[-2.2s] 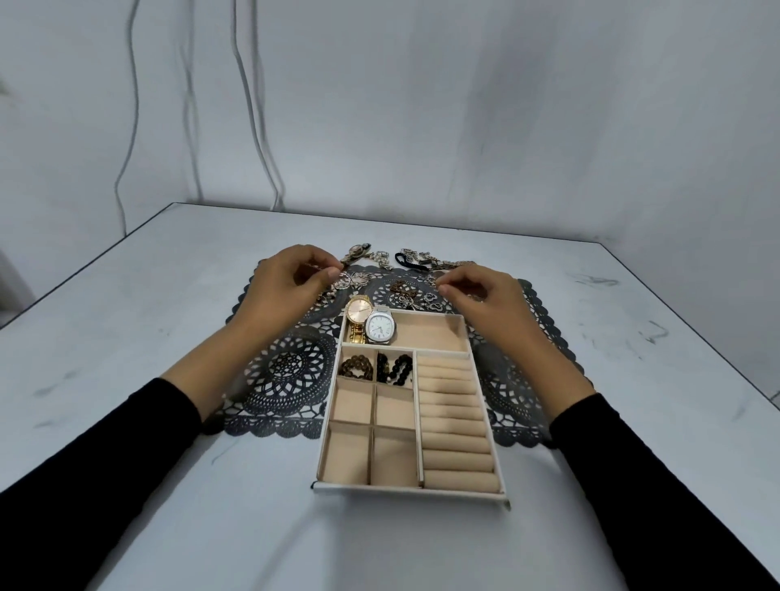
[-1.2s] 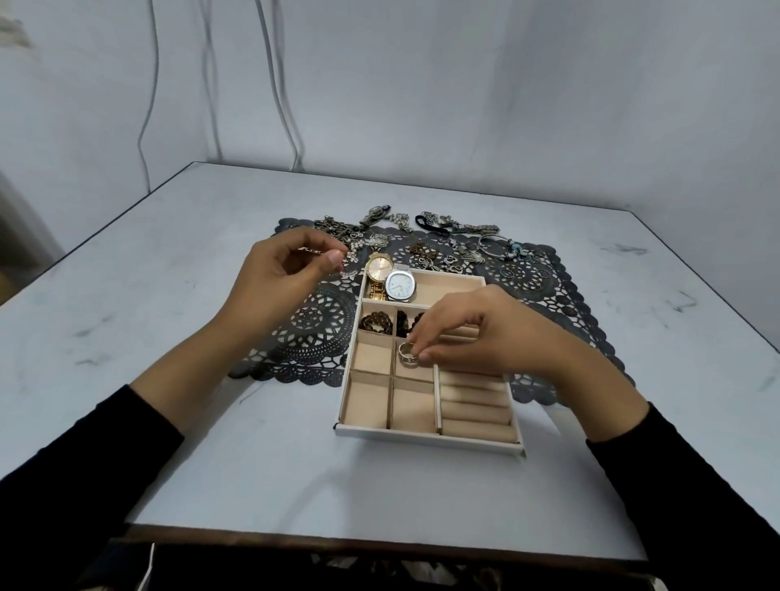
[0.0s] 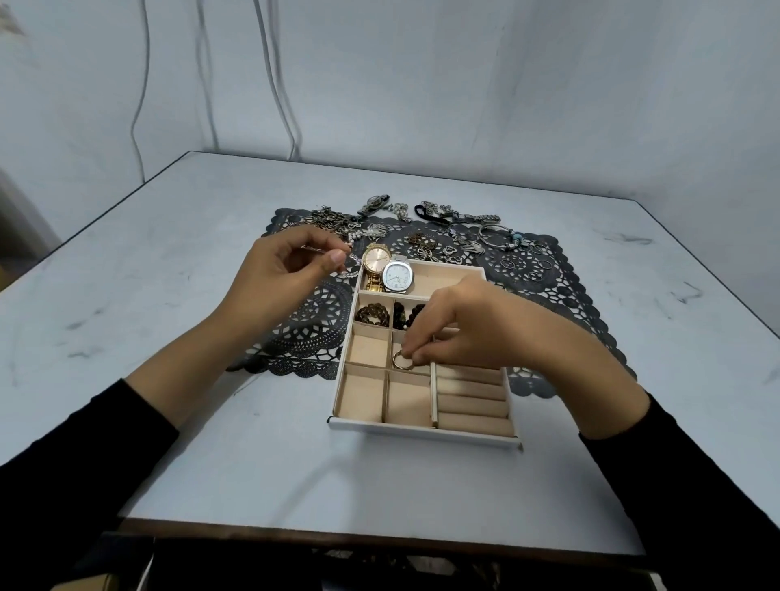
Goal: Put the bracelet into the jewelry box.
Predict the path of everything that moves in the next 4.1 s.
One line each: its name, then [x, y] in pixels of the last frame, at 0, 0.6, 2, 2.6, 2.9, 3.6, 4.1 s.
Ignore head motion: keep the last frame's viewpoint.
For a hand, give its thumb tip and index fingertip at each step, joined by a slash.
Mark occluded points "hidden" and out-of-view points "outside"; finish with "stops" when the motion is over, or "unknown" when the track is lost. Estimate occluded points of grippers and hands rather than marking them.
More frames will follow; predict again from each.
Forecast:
thin pastel beaded bracelet: [353, 257] [361, 268] [375, 353] [366, 353] stops
left hand: [343, 253]/[348, 245] [354, 261]/[358, 255] [378, 350]/[387, 339] [345, 265]/[358, 250] [336, 252]/[344, 234] [375, 230]/[381, 222] [374, 231]/[375, 223]
right hand: [412, 358]/[398, 348] [506, 291]/[505, 269] [506, 309]/[507, 291] [511, 299]/[509, 284] [503, 269]/[501, 252] [430, 236]/[424, 228] [426, 234]/[417, 230]

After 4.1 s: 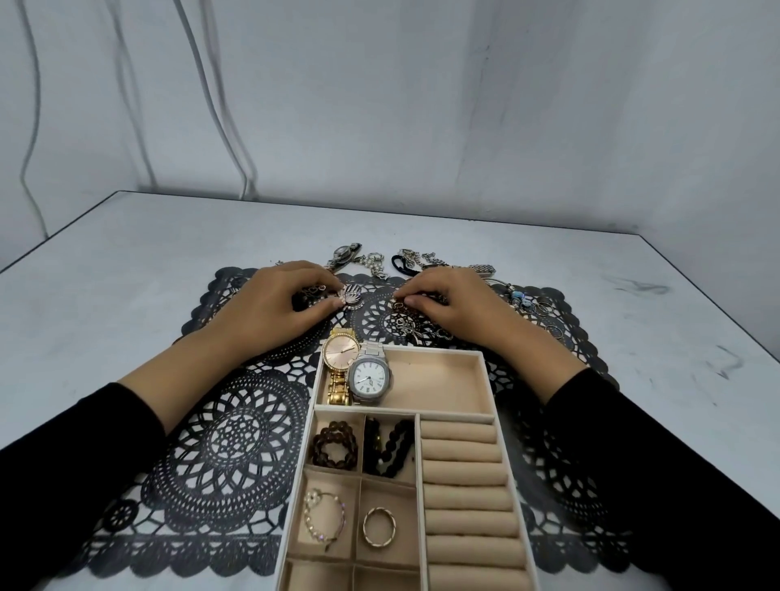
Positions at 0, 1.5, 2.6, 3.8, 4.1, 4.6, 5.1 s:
thin beaded bracelet with white flower: hidden hidden [381, 300] [387, 284] [399, 301] [414, 347] [385, 534]
silver wing-shaped earring: [350, 294] [357, 297] [353, 297] [320, 285] [315, 299] [292, 334] [290, 370]
left hand: [340, 301]/[342, 287] [339, 309]/[352, 302] [348, 297]/[355, 287] [322, 265]/[326, 266] [311, 279]/[315, 279] [278, 323]/[287, 318] [270, 368]/[281, 356]
right hand: [407, 299]/[396, 293] [378, 302]/[373, 302] [383, 298]/[384, 293] [403, 277]/[402, 277] [413, 282]/[411, 280] [430, 320]/[425, 317] [394, 481]/[386, 463]

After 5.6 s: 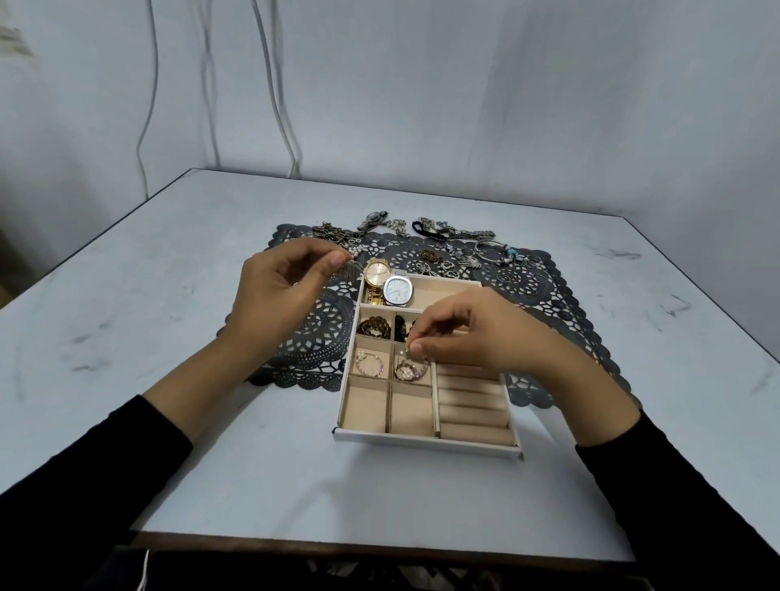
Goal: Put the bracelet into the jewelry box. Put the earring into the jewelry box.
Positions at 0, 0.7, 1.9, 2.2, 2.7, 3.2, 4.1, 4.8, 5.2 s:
silver wing-shaped earring: [349, 271] [351, 275] [374, 321] [377, 334] [372, 357] stops
left hand: [340, 256]/[345, 249] [344, 260]/[349, 255] [373, 299]/[380, 297] [381, 312]/[386, 312] [383, 338]/[382, 339] [383, 349]/[392, 335] [349, 261]/[360, 249] [361, 254]/[367, 242] [362, 253]/[367, 243]
right hand: [412, 347]/[408, 347] [407, 359]/[398, 349] [503, 321]/[507, 301] [503, 321]/[508, 301] [503, 321]/[507, 302] [504, 320]/[508, 300] [507, 295]/[508, 277] [449, 253]/[445, 242] [435, 257]/[429, 251]

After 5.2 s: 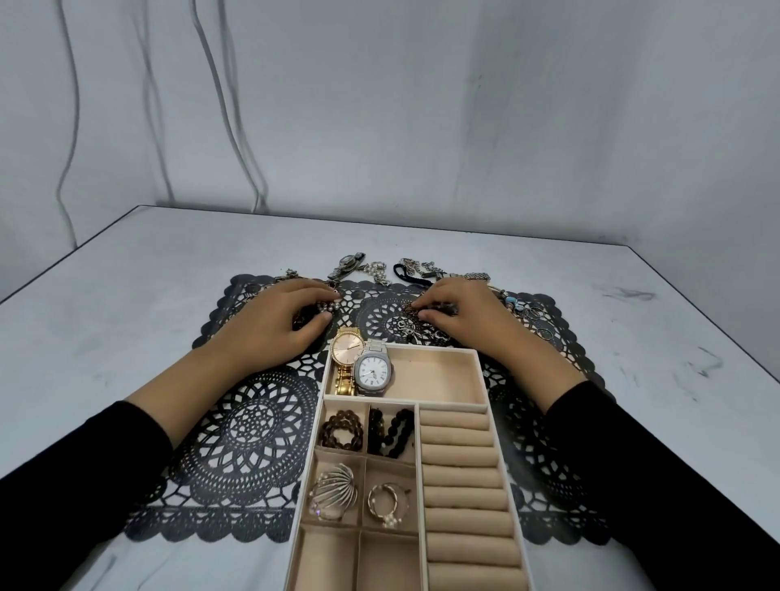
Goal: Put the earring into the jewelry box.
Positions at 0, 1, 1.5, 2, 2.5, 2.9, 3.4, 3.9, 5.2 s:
gold chain bracelet: [411, 310] [411, 313] [414, 308] [423, 300] [430, 285] [432, 273] [425, 267] [410, 365] [386, 503]
pearl bracelet: hidden hidden [339, 311] [334, 311] [331, 293] [331, 283] [318, 287] [300, 338] [304, 348]
left hand: [330, 315]/[339, 298] [329, 311]/[338, 304] [333, 317]/[343, 306] [332, 313]/[336, 309] [329, 275]/[334, 271] [330, 258]/[337, 253] [320, 255]/[326, 248] [303, 297]/[311, 287] [297, 309]/[305, 293]
right hand: [420, 312]/[413, 305] [419, 311]/[409, 305] [431, 296]/[416, 295] [430, 278]/[422, 276] [439, 259]/[432, 255] [444, 243]/[437, 232] [440, 232]/[432, 220] [431, 311]/[420, 295] [394, 467]/[378, 450]

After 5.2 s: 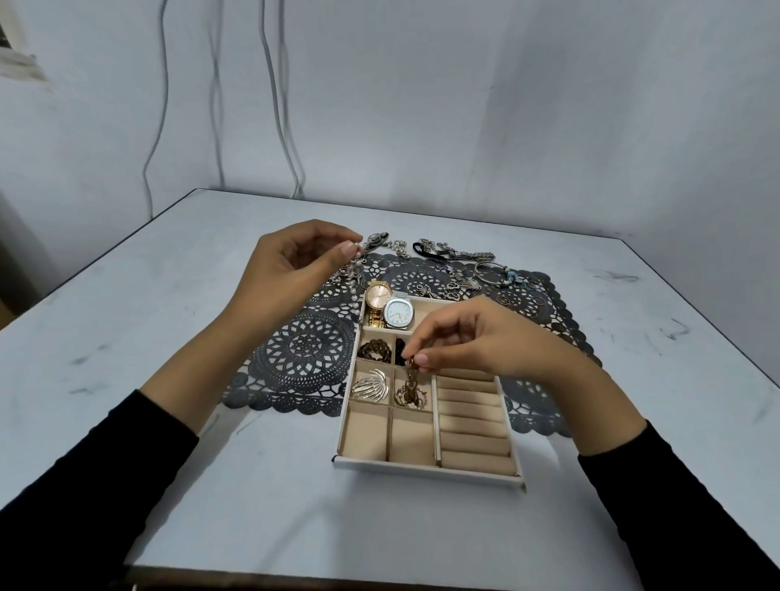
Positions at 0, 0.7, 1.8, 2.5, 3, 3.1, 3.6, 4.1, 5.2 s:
pearl bracelet: [356, 275] [358, 281] [363, 287] [372, 297] [371, 334] [368, 336] [380, 359] [368, 381] [366, 388]
left hand: [353, 247]/[359, 236] [357, 252]/[363, 243] [363, 257]/[369, 248] [369, 266]/[378, 257] [371, 292]/[381, 279] [372, 295]/[383, 280] [377, 335]/[390, 321] [371, 366]/[379, 356] [341, 306]/[351, 291]
right hand: [418, 362]/[406, 352] [415, 378]/[404, 372] [496, 317]/[487, 303] [504, 349]/[508, 327] [503, 349]/[507, 328] [503, 349]/[507, 328] [504, 350]/[508, 328] [503, 350]/[507, 329] [508, 333]/[508, 319]

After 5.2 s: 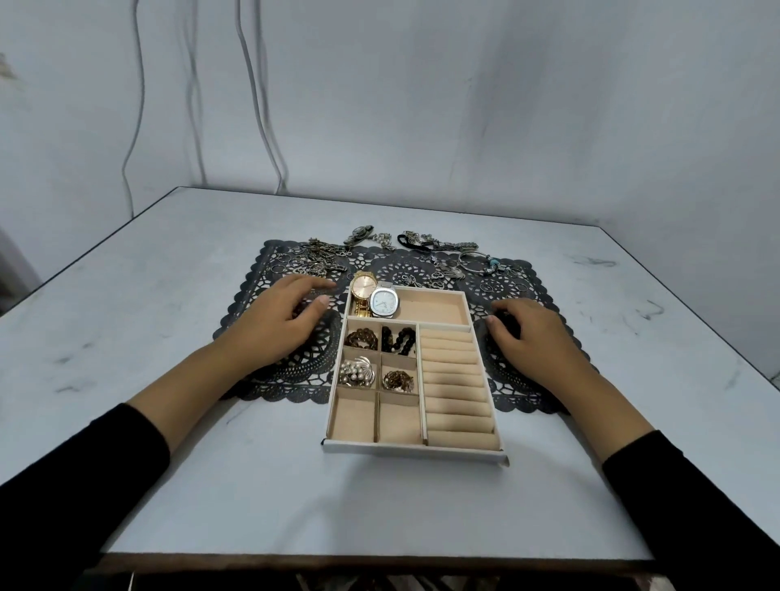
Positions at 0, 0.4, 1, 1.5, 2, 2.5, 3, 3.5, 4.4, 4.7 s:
left hand: [327, 296]/[336, 282] [340, 284]/[346, 260] [363, 280]/[383, 265] [409, 274]/[421, 270] [422, 273]/[436, 269] [423, 280]/[433, 273] [420, 278]/[426, 273] [422, 279]/[425, 274] [417, 266]/[420, 261] [416, 263]/[419, 259]
right hand: [491, 317]/[491, 304] [464, 283]/[460, 268] [439, 275]/[431, 268] [442, 275]/[433, 269] [446, 272]/[437, 265] [448, 274]/[439, 266] [445, 275]/[438, 272] [443, 275]/[446, 272] [449, 275]/[440, 267] [447, 275]/[441, 268]

